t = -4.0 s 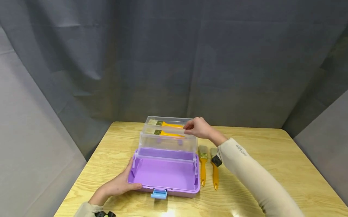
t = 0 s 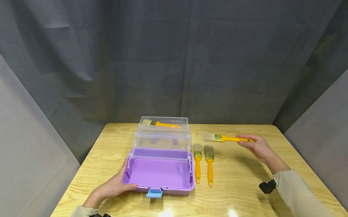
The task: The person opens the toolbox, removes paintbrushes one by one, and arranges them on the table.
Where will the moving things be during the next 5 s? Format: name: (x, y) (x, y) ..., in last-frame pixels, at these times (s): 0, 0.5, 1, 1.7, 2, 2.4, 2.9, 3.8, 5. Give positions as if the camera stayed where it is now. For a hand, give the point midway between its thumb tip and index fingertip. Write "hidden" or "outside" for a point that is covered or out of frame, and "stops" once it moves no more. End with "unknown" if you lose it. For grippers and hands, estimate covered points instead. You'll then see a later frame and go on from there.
yellow-handled paintbrush: (227, 139) (239, 146) (238, 150) (230, 161) (227, 163) (226, 164) (225, 164) (225, 166) (223, 166)
right hand: (241, 138) (251, 145) (251, 150) (236, 167) (231, 169) (229, 170) (229, 171) (231, 175) (203, 131)

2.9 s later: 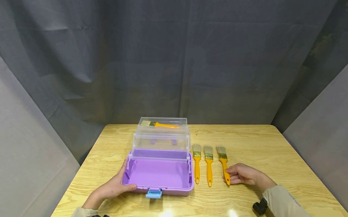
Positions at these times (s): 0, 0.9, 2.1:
right hand: (228, 171) (231, 174) (202, 131)

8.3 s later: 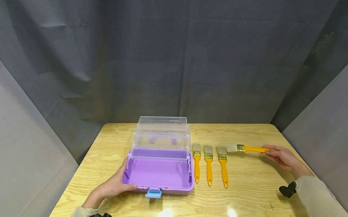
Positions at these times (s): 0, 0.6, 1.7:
yellow-handled paintbrush: (250, 149) (251, 153) (239, 162)
right hand: (268, 148) (263, 156) (243, 168)

